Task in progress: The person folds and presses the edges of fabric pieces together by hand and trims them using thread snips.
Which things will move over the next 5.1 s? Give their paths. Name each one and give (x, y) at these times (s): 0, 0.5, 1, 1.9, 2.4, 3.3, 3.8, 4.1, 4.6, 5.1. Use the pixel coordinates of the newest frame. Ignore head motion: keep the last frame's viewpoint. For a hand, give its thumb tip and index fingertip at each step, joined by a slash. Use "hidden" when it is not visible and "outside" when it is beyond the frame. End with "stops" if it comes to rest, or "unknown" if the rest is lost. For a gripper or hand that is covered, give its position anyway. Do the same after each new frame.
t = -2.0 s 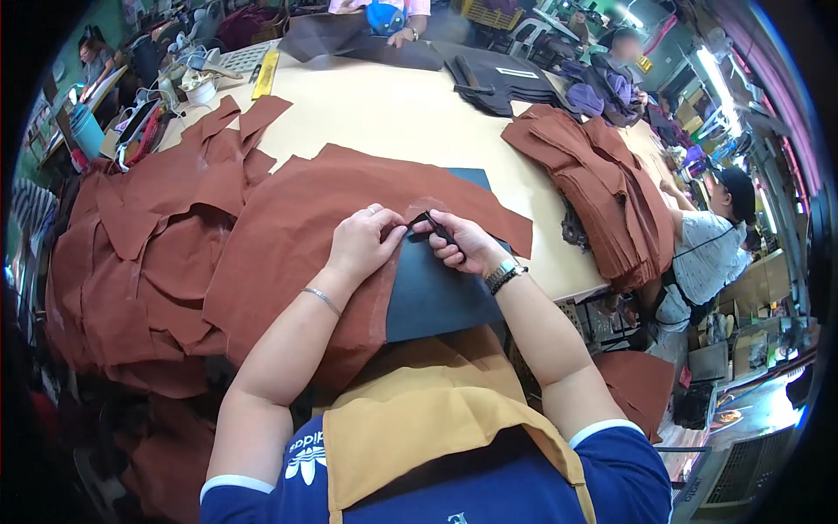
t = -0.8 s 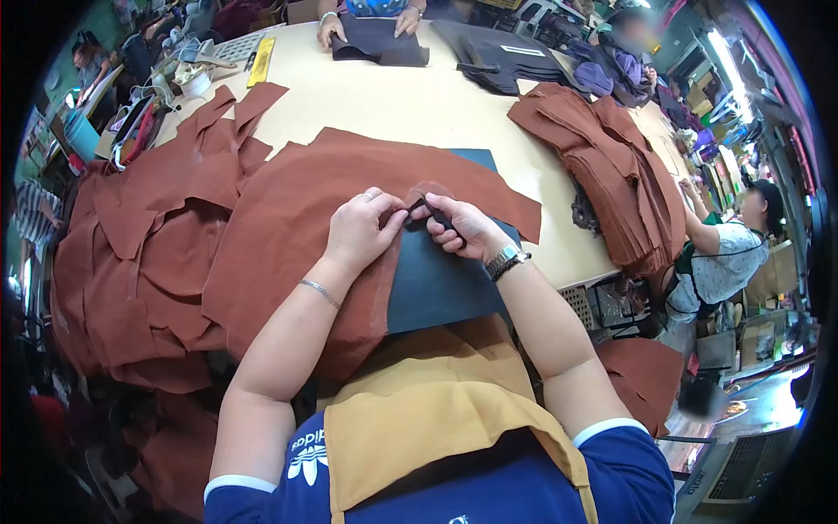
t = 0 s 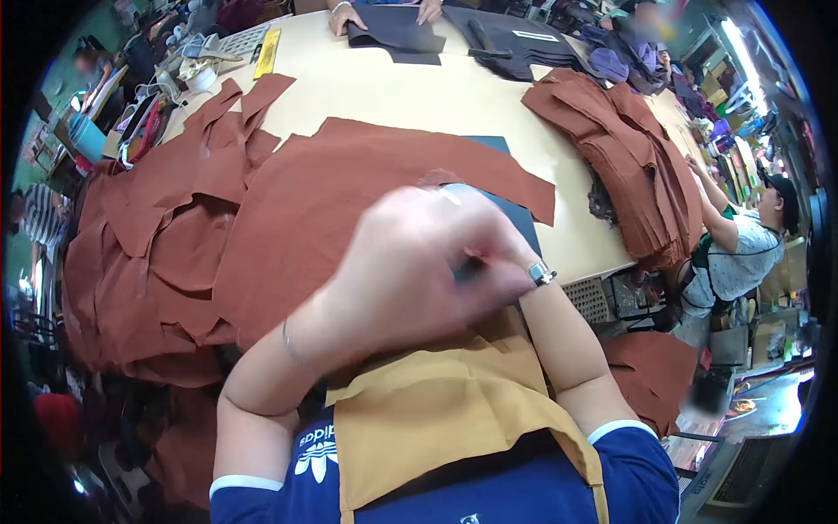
black thread snips: (493, 203) (547, 201) (589, 200) stops
rust-brown fabric piece: (327, 203) (327, 203) (343, 217) (380, 259) (400, 271) (416, 269) (420, 262) (402, 269) (394, 266) (396, 262)
left hand: (508, 276)/(486, 250) (549, 519)/(520, 510) (410, 215)/(370, 156) (384, 263)/(346, 194) (417, 292)/(422, 206) (438, 215)/(451, 216) (427, 213)/(446, 217) (411, 206)/(429, 210) (409, 197)/(417, 197) (405, 194)/(417, 193)
right hand: (461, 195)/(442, 211) (520, 177)/(507, 182) (474, 242)/(490, 209) (479, 275)/(487, 268) (560, 214)/(553, 186) (493, 224)/(483, 218) (476, 239)/(470, 221) (476, 241)/(467, 219) (471, 241)/(458, 215) (462, 235)/(447, 207)

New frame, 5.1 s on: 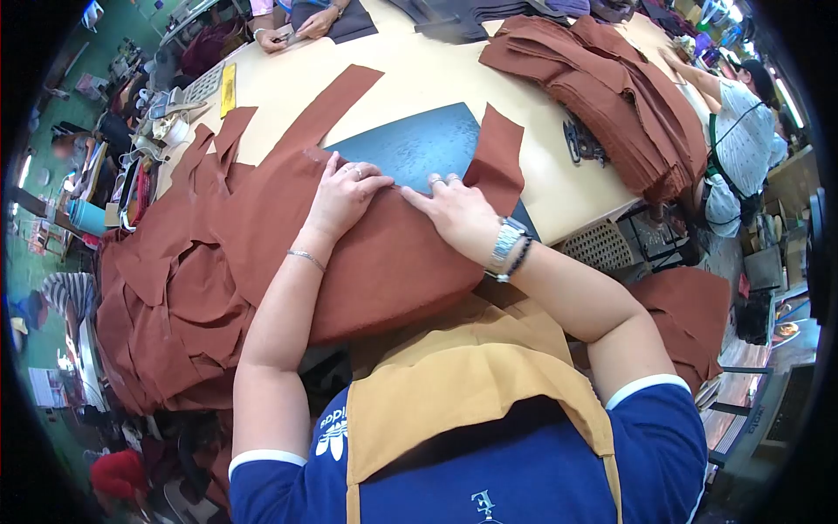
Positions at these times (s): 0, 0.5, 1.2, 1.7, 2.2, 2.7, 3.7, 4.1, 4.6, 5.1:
rust-brown fabric piece: (380, 252) (374, 249) (438, 247) (433, 256) (422, 274) (412, 288) (408, 276) (406, 270) (419, 248) (418, 261)
left hand: (374, 185)/(385, 181) (339, 244)/(317, 198) (403, 216)/(400, 192) (390, 228)/(394, 216) (379, 243)/(381, 232) (353, 271)/(358, 257) (325, 279)/(338, 273) (311, 281)/(319, 278) (304, 281)/(311, 275) (326, 312)/(313, 310)
right hand: (435, 211)/(415, 187) (490, 200)/(485, 192) (443, 190)/(431, 174) (428, 237)/(417, 192) (404, 261)/(399, 214) (391, 283)/(381, 236) (380, 295)/(356, 265) (379, 294)/(349, 268) (379, 293)/(342, 269) (402, 274)/(388, 230)

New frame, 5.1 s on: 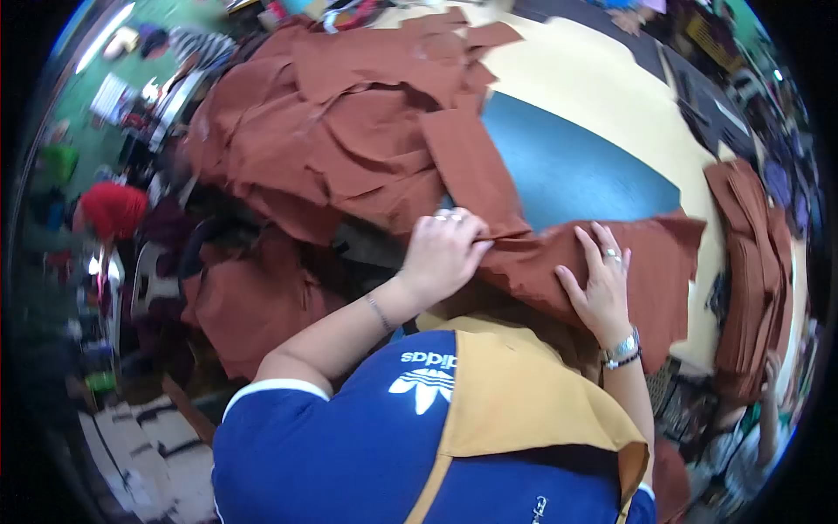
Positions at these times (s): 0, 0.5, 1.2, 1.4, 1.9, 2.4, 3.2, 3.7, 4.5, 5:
rust-brown fabric piece: (557, 269) (230, 230) (251, 286) (251, 286) (251, 286) (251, 286) (251, 286) (251, 286) hidden hidden
rust-brown fabric piece: hidden hidden (354, 67) (354, 67) (370, 59) (418, 66) (315, 80) (319, 78) (574, 149) (676, 190)
left hand: (487, 243)/(477, 231) (133, 237)/(137, 219) (313, 277)/(297, 274) (258, 244)/(239, 243) (440, 78)/(426, 70) (534, 62)/(529, 25) (426, 61)/(408, 40) (406, 43)/(402, 47) (587, 224)/(599, 185) (506, 147)/(501, 109)
right hand: (562, 270)/(582, 229) (622, 233)/(634, 208) (618, 239)/(628, 220) (618, 239)/(628, 220) (618, 239)/(629, 222) (621, 236)/(630, 222) (620, 238)/(630, 225) (621, 236)/(629, 225) (657, 224)/(684, 213) (724, 287)/(732, 283)

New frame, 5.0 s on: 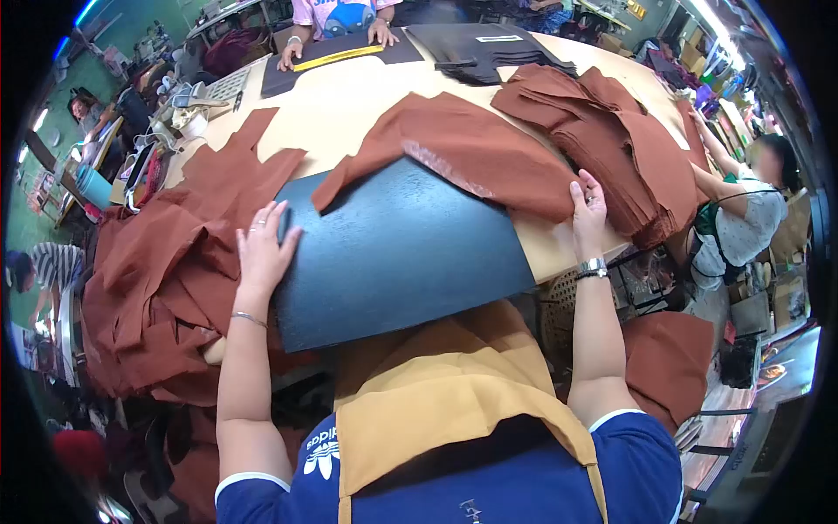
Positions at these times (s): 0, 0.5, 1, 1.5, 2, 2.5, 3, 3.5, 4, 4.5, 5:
black thread snips: (569, 189) (569, 189) (569, 189) (569, 189) (569, 189) (569, 189) (569, 189) (569, 189) (566, 186) (563, 183) (457, 188)
rust-brown fabric piece: (465, 147) (485, 142) (487, 159) (372, 156) (384, 166) (384, 162) (368, 186) (368, 181) (384, 173) (368, 183) (365, 177)
left hand: (298, 230)/(278, 201) (413, 179)/(391, 136) (392, 159)/(387, 147) (243, 289)/(236, 265) (309, 268)/(312, 255) (345, 216)/(337, 190) (407, 186)/(399, 158) (433, 184)/(428, 157) (426, 181)/(407, 142) (310, 282)/(277, 256) (438, 193)/(444, 174)
right hand: (571, 180)/(578, 169) (537, 216)/(550, 185) (551, 216)/(568, 176) (489, 143)/(492, 111) (553, 187)/(561, 175) (374, 280)/(368, 255) (478, 187)/(482, 164) (493, 204)/(494, 205) (546, 195)/(545, 186) (566, 184)/(569, 178) (465, 191)/(457, 179)

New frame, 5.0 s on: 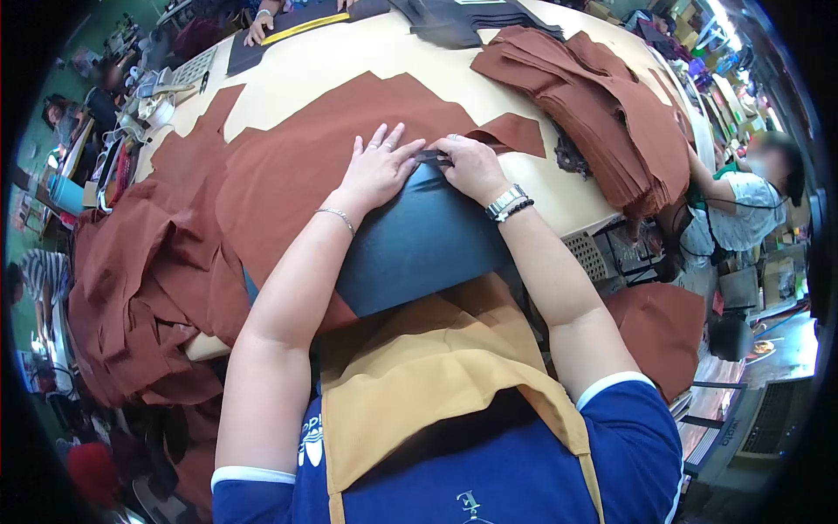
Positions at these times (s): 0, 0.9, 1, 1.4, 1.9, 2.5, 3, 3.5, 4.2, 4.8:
black thread snips: (433, 157) (456, 172) (458, 166) (341, 296) (375, 260) (356, 232) (361, 225) (360, 227) (362, 230) hidden
rust-brown fabric piece: (334, 151) (314, 163) (316, 170) (318, 165) (348, 145) (339, 152) (346, 147) (347, 148) (344, 149) (339, 183)
left hand: (413, 163)/(420, 142) (366, 156)/(357, 126) (290, 205)/(275, 204) (302, 280)/(289, 281) (306, 249)/(348, 242) (298, 251)/(291, 225) (300, 253)/(289, 224) (301, 253)/(292, 224) (302, 251)/(292, 223) (313, 339)/(313, 314)
right hand: (442, 160)/(434, 147) (453, 176)/(448, 159) (449, 171)/(445, 155) (338, 312)/(351, 282) (345, 281)/(359, 269) (349, 213)/(332, 241) (353, 206)/(337, 231) (351, 205)/(337, 233) (351, 212)/(340, 239) (417, 181)/(410, 193)

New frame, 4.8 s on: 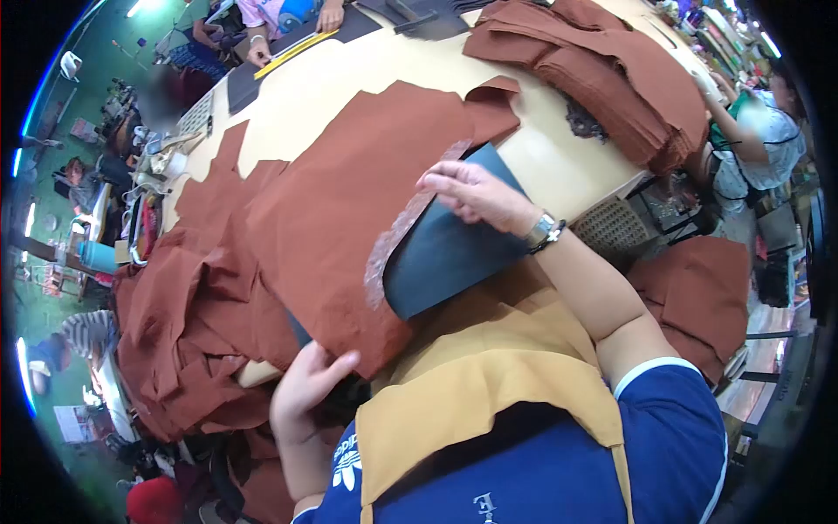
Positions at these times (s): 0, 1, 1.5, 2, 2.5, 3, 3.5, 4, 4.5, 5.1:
black thread snips: hidden (504, 72) (569, 142) (453, 166) (451, 168) (448, 169) (448, 169) (444, 168) (531, 114) (541, 117)
rust-brown fabric piece: (354, 196) (344, 201) (335, 205) (326, 198) (325, 199) (324, 199) (324, 200) (326, 200) (339, 188) (343, 211)
left hand: (352, 351)/(351, 327) (385, 224)/(353, 189) (413, 180)/(406, 178) (407, 176)/(403, 175) (406, 175)/(402, 175) (406, 175)/(401, 175) (405, 175)/(400, 175) (406, 175)/(399, 175) (384, 238)/(380, 178) (363, 205)/(324, 158)
right hand: (426, 179)/(424, 193) (486, 74)/(485, 68) (572, 115)/(550, 120) (445, 147)/(434, 166) (445, 152)/(433, 172) (443, 152)/(430, 173) (441, 153)/(430, 171) (436, 152)/(426, 171) (523, 112)/(533, 109) (467, 217)/(468, 170)

